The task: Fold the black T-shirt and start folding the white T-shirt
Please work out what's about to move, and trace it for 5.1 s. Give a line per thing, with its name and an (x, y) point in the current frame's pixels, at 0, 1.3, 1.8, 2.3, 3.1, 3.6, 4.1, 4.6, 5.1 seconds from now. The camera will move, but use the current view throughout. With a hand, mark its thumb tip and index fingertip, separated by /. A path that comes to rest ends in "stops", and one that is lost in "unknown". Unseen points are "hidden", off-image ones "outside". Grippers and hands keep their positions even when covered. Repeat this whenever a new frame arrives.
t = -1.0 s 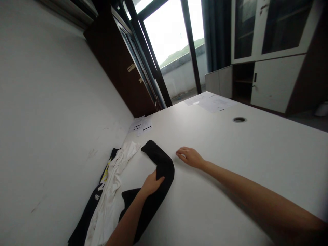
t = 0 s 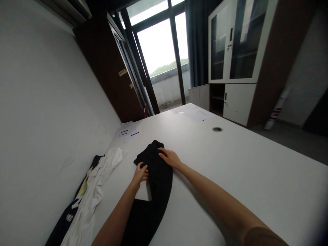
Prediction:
black T-shirt with pink lettering: (160, 188) (161, 176) (157, 173) (155, 175) (168, 185) (169, 188) (168, 185) (172, 180) (173, 182)
left hand: (147, 164)/(146, 164) (151, 152)/(150, 152) unknown
right hand: (160, 154)/(160, 152) (160, 165)/(164, 166) (171, 153)/(175, 158) (160, 162)/(163, 162) (202, 184)/(207, 193) (158, 161)/(156, 156) (158, 143)/(160, 145) (197, 128)/(197, 130) (182, 142)/(183, 138)

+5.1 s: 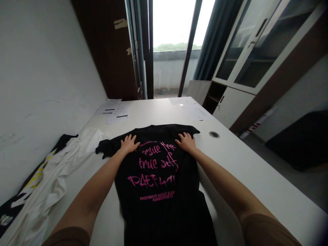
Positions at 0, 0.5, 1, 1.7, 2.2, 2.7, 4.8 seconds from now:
black T-shirt with pink lettering: (156, 181) (157, 184) (155, 176) (158, 175) (163, 180) (163, 178) (160, 173)
left hand: (140, 142)/(136, 136) (142, 135)/(138, 129) (147, 128)/(144, 123) (163, 186)/(168, 173) (131, 245)/(133, 245) (116, 229)/(107, 241) (149, 176)/(153, 174)
right hand: (176, 140)/(178, 135) (176, 132)/(178, 127) (189, 127)/(190, 124) (179, 184)/(174, 177) (224, 223)/(222, 220) (232, 207)/(230, 213) (199, 135)/(198, 130)

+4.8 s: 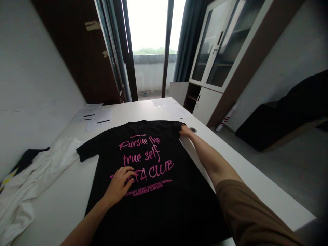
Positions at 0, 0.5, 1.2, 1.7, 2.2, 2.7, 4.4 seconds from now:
left hand: (133, 178)/(137, 176) (133, 179)/(137, 176) (132, 178)/(136, 175) (132, 178)/(137, 176) (133, 178)/(137, 176) (132, 178)/(137, 176) (85, 140)/(80, 140)
right hand: (179, 132)/(178, 127) (182, 128)/(180, 127) (183, 127)/(185, 129) (182, 127)/(184, 123) (183, 126)/(181, 123) (181, 124)/(182, 120) (175, 139)/(174, 135)

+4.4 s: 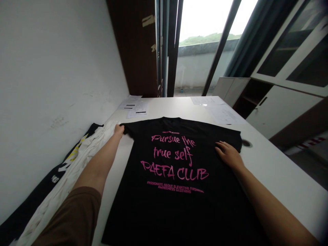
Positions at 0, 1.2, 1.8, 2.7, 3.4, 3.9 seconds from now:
black T-shirt with pink lettering: (173, 172) (174, 172) (174, 172) (172, 172) (173, 176) (172, 182)
left hand: (127, 126)/(124, 125) (129, 126)/(130, 127) (126, 120)/(126, 119) (138, 138)/(137, 132) (145, 158)/(145, 151) outside
right hand: (217, 148)/(216, 144) (217, 149)/(216, 144) (217, 149)/(216, 144) (218, 149)/(218, 143) (235, 220)/(225, 199) outside/(218, 242)

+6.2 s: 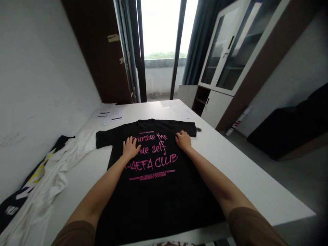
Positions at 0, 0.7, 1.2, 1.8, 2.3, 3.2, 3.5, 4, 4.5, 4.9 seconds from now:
left hand: (140, 145)/(136, 138) (139, 137)/(136, 132) (132, 136)/(129, 132) (131, 130)/(127, 127) (151, 141)/(148, 136) (142, 149)/(138, 142) (126, 147)/(121, 142) (142, 161)/(140, 151) (135, 155)/(132, 148) (158, 162)/(153, 151)
right hand: (176, 137)/(177, 135) (164, 133)/(166, 128) (161, 132)/(164, 127) (167, 127)/(169, 123) (155, 137)/(156, 131) (158, 148)/(158, 139) (174, 139)/(177, 133) (161, 151)/(161, 143) (157, 151)/(158, 144) (168, 149)/(169, 142)

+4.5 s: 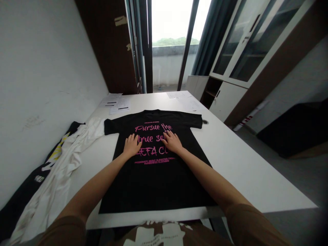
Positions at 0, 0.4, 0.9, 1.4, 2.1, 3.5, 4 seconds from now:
left hand: (141, 142)/(138, 136) (162, 149)/(158, 140) (168, 175)/(174, 161) (170, 179)/(173, 165) (166, 168)/(168, 163) (181, 179)/(184, 166) (170, 169)/(169, 169)
right hand: (162, 140)/(164, 133) (172, 139)/(174, 133) (172, 137)/(174, 131) (179, 131)/(179, 127) stops

